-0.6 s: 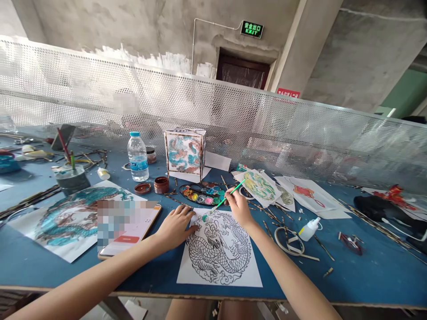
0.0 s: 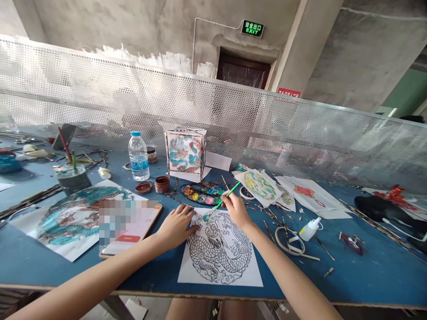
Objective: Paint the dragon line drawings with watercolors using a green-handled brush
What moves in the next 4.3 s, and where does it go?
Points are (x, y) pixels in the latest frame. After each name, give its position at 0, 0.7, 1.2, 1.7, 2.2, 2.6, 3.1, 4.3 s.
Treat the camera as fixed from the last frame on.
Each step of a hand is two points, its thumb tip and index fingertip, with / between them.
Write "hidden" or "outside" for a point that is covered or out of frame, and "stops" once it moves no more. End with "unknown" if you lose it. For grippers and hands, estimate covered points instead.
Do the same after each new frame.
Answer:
green-handled paintbrush: (224, 199) (224, 201) (240, 191) (243, 191) (233, 197) (233, 198) (236, 196) (234, 201)
right hand: (222, 197)/(220, 201) (223, 197)/(222, 201) (235, 191)/(231, 191) (240, 190)/(239, 194) (230, 196)/(229, 199) (231, 196)/(230, 201) (232, 196)/(231, 201) (230, 198)/(233, 207)

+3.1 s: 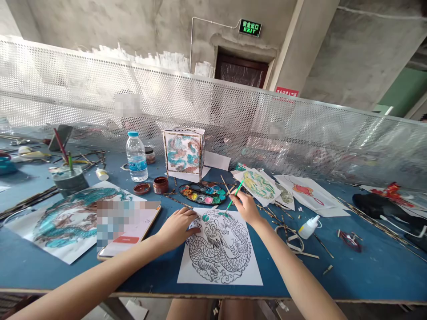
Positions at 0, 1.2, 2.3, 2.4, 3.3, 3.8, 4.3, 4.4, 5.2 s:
green-handled paintbrush: (235, 196) (234, 200) (235, 201) (242, 191) (237, 193) (247, 197) (249, 220) stops
right hand: (231, 195)/(230, 200) (229, 197)/(232, 206) (231, 197)/(234, 206) (237, 191)/(235, 194) (232, 194)/(230, 195) (245, 197)/(244, 202) (245, 221)/(243, 226) (246, 223)/(245, 230) (247, 219)/(247, 226)

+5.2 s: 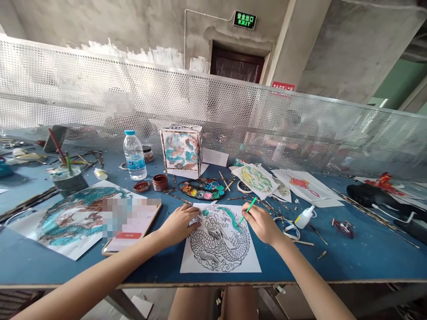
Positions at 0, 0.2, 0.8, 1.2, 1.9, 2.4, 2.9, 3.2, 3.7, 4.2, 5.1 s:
green-handled paintbrush: (247, 212) (251, 217) (253, 223) (250, 224) (254, 229) (253, 212) (253, 236) (251, 232) (275, 220) (264, 216) (266, 217)
right hand: (245, 211)/(245, 218) (247, 216)/(247, 223) (250, 222)/(250, 229) (247, 227)/(248, 234) (250, 226)/(250, 236) (251, 212)/(249, 218) (250, 234)/(249, 243) (250, 231)/(250, 240) (270, 221)/(263, 224) (258, 217)/(254, 215) (260, 218)/(254, 220)

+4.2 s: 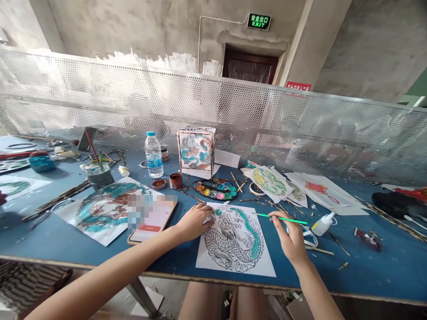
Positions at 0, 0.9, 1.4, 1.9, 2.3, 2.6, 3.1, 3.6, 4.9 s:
green-handled paintbrush: (280, 219) (281, 219) (280, 220) (278, 219) (277, 220) (286, 216) (240, 176) (260, 188) (258, 206)
right hand: (274, 219)/(268, 216) (275, 220)/(268, 221) (273, 220)/(268, 224) (272, 220)/(268, 224) (273, 221)/(270, 227) (280, 218)/(275, 221) (238, 174)/(236, 179) (257, 184)/(258, 194) (258, 205)/(255, 210)

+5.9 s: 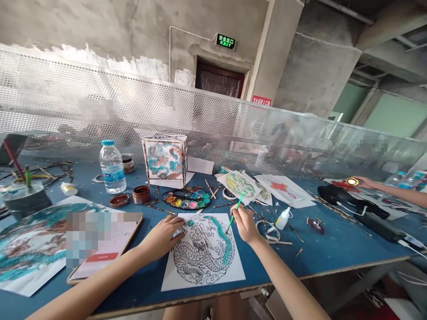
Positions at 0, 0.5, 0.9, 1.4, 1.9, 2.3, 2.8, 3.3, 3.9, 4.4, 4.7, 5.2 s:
green-handled paintbrush: (235, 212) (236, 209) (234, 211) (226, 187) (211, 184) (220, 201) (226, 208) (222, 212) (225, 213) (221, 215) (219, 216) (219, 219)
left hand: (185, 232)/(188, 224) (185, 231)/(188, 223) (186, 232)/(188, 224) (185, 233)/(189, 225) (186, 234)/(187, 238) (185, 237)/(185, 237) (183, 228)/(184, 233) (186, 236)/(190, 234) stops
right hand: (234, 210)/(231, 217) (236, 207)/(232, 212) (233, 210)/(229, 212) (225, 188)/(221, 190) (210, 182)/(209, 187) (216, 202)/(212, 201) (225, 208)/(222, 213) (220, 213)/(219, 220) (223, 214)/(222, 221) (219, 217)/(220, 225) (219, 218)/(221, 228) (217, 219)/(220, 229)

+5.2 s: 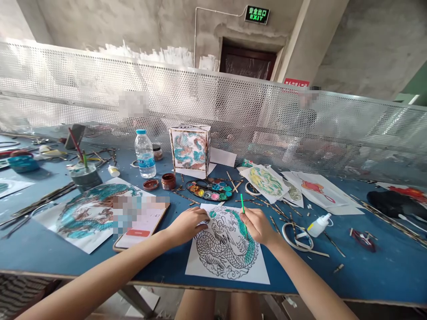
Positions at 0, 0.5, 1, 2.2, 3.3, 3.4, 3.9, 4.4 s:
green-handled paintbrush: (244, 214) (255, 203) (249, 207) stops
right hand: (241, 214)/(243, 224) (253, 203)/(249, 207) (247, 207)/(244, 212) (247, 206)/(243, 212) (246, 208)/(243, 212) (246, 206)/(243, 211) stops

